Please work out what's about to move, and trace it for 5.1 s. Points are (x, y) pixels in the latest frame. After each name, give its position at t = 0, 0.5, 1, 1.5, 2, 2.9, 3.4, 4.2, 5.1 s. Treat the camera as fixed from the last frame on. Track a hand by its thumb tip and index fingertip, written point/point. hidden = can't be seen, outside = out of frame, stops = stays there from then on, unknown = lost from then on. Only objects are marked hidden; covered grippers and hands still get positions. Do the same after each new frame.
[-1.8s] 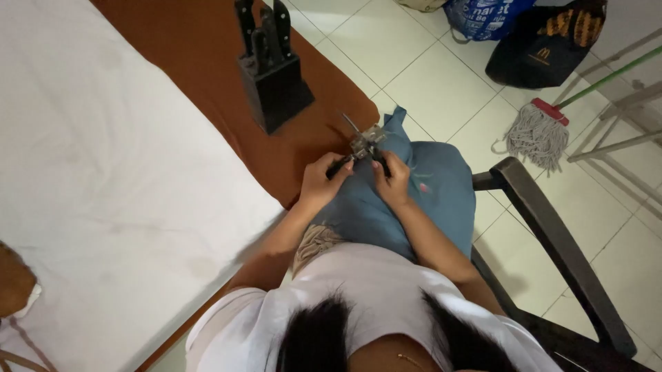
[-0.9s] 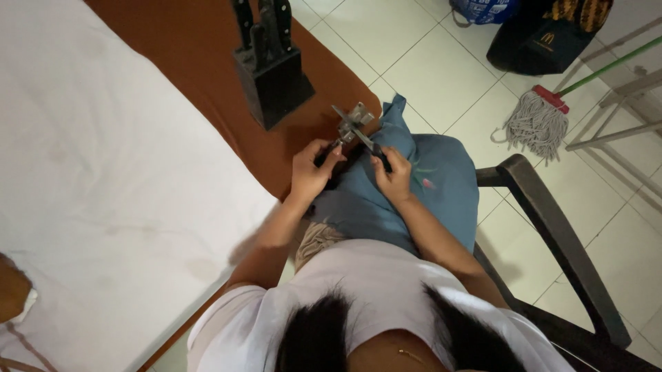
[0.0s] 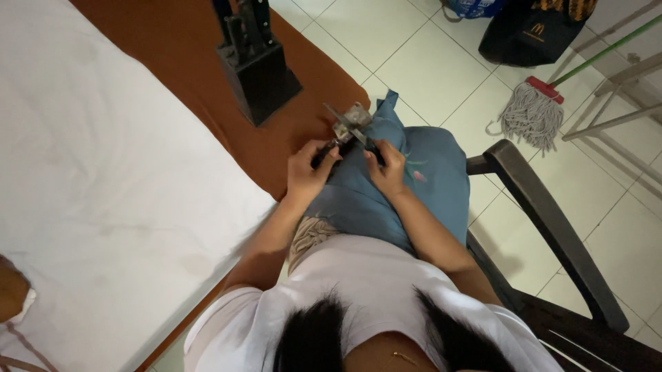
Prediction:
metal knife sharpener with black handle: (341, 135) (329, 127) (350, 143) (327, 127) (347, 146) (338, 143) (317, 126) (318, 129) (317, 122)
left hand: (338, 147)/(333, 145) (326, 137)/(324, 137) (347, 155)/(342, 154) (322, 141)/(322, 142) (344, 157)/(340, 157) (333, 154)/(332, 155) (315, 142)/(314, 143) (315, 143)/(315, 143) (316, 136)/(314, 135)

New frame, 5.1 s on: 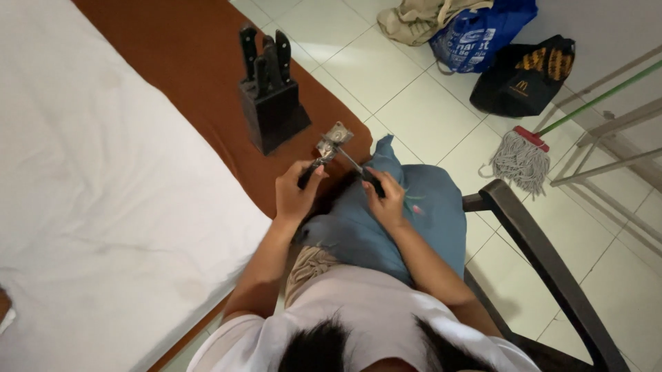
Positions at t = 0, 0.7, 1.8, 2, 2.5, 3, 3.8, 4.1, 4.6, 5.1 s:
black-handled knife: (356, 165) (360, 133) (351, 155) (351, 158) (353, 163) (351, 166) (355, 164) (353, 166) (359, 162) (354, 164)
metal knife sharpener with black handle: (325, 154) (312, 117) (329, 153) (339, 166) (327, 156) (340, 166) (344, 170) (325, 156) (349, 171) (325, 154)
left hand: (323, 167)/(321, 166) (310, 132)/(310, 130) (328, 166)/(323, 166) (336, 175)/(331, 176) (324, 168)/(323, 167) (335, 177)/(330, 177) (340, 181)/(336, 181) (324, 166)/(321, 165) (344, 181)/(339, 181) (324, 166)/(322, 165)
right hand: (366, 179)/(366, 170) (364, 148)/(367, 141) (359, 168)/(357, 163) (359, 172)/(358, 167) (360, 175)/(360, 171) (359, 179)/(361, 174) (362, 178)/(362, 173) (359, 178)/(359, 171) (367, 176)/(364, 172) (359, 175)/(359, 171)

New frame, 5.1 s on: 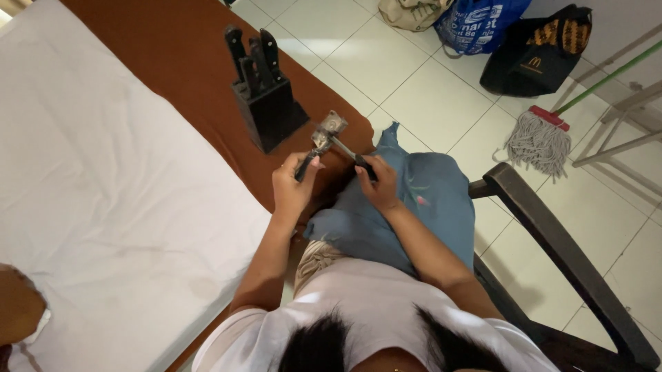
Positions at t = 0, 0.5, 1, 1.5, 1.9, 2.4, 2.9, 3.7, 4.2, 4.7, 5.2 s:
black-handled knife: (351, 154) (351, 154) (349, 151) (341, 148) (342, 142) (349, 143) (342, 145) (339, 150) (347, 145) (341, 145) (341, 146)
metal knife sharpener with black handle: (320, 145) (334, 154) (332, 153) (322, 148) (339, 150) (329, 144) (339, 152) (340, 155) (333, 149) (332, 149) (339, 153)
left hand: (319, 157)/(318, 156) (332, 165)/(328, 163) (330, 163)/(326, 164) (320, 157)/(321, 159) (336, 160)/(335, 161) (326, 154)/(329, 159) (337, 159)/(337, 162) (339, 162)/(337, 166) (331, 159)/(332, 161) (330, 159)/(331, 161) (337, 163)/(335, 163)
right hand: (356, 165)/(356, 160) (359, 166)/(360, 159) (358, 164)/(357, 160) (352, 161)/(357, 158) (357, 157)/(361, 150) stops

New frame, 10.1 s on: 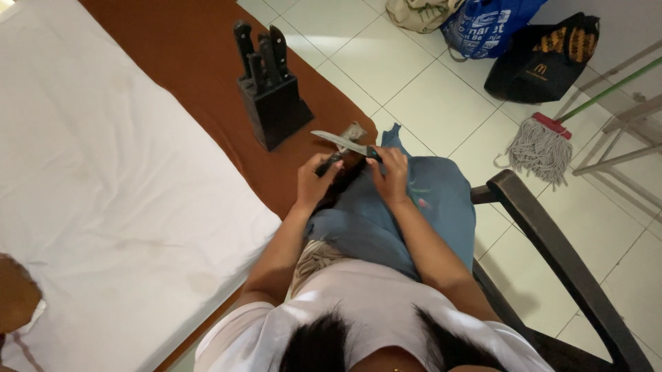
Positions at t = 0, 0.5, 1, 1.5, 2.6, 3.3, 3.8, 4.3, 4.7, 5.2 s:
metal knife sharpener with black handle: (340, 150) (334, 145) (324, 141) (348, 153) (327, 145) (338, 150) (334, 148) (327, 142) (339, 148) (323, 139)
left hand: (341, 161)/(336, 158) (336, 157)/(331, 154) (326, 153)/(322, 149) (348, 163)/(341, 160) (329, 155)/(325, 155) (340, 162)/(333, 161) (334, 161)/(327, 159) (328, 153)/(324, 151) (340, 160)/(334, 158) (325, 150)/(322, 149)

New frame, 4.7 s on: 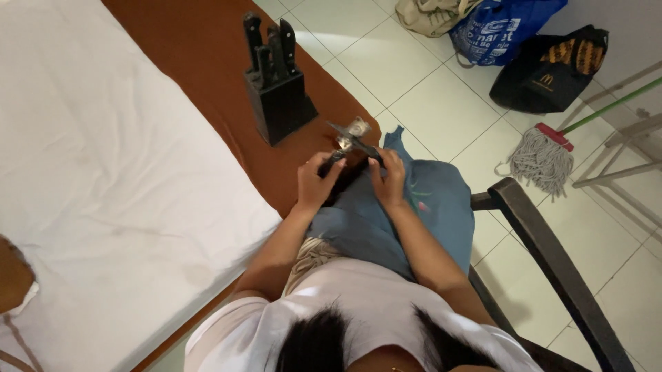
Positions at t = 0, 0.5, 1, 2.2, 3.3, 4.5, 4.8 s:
metal knife sharpener with black handle: (343, 147) (328, 137) (350, 151) (340, 135) (348, 145) (356, 158) (339, 143)
left hand: (344, 158)/(337, 156) (329, 148)/(326, 147) (350, 162)/(344, 159) (339, 150)/(334, 145) (349, 157)/(343, 151) (355, 166)/(350, 162) (338, 157)/(334, 152)

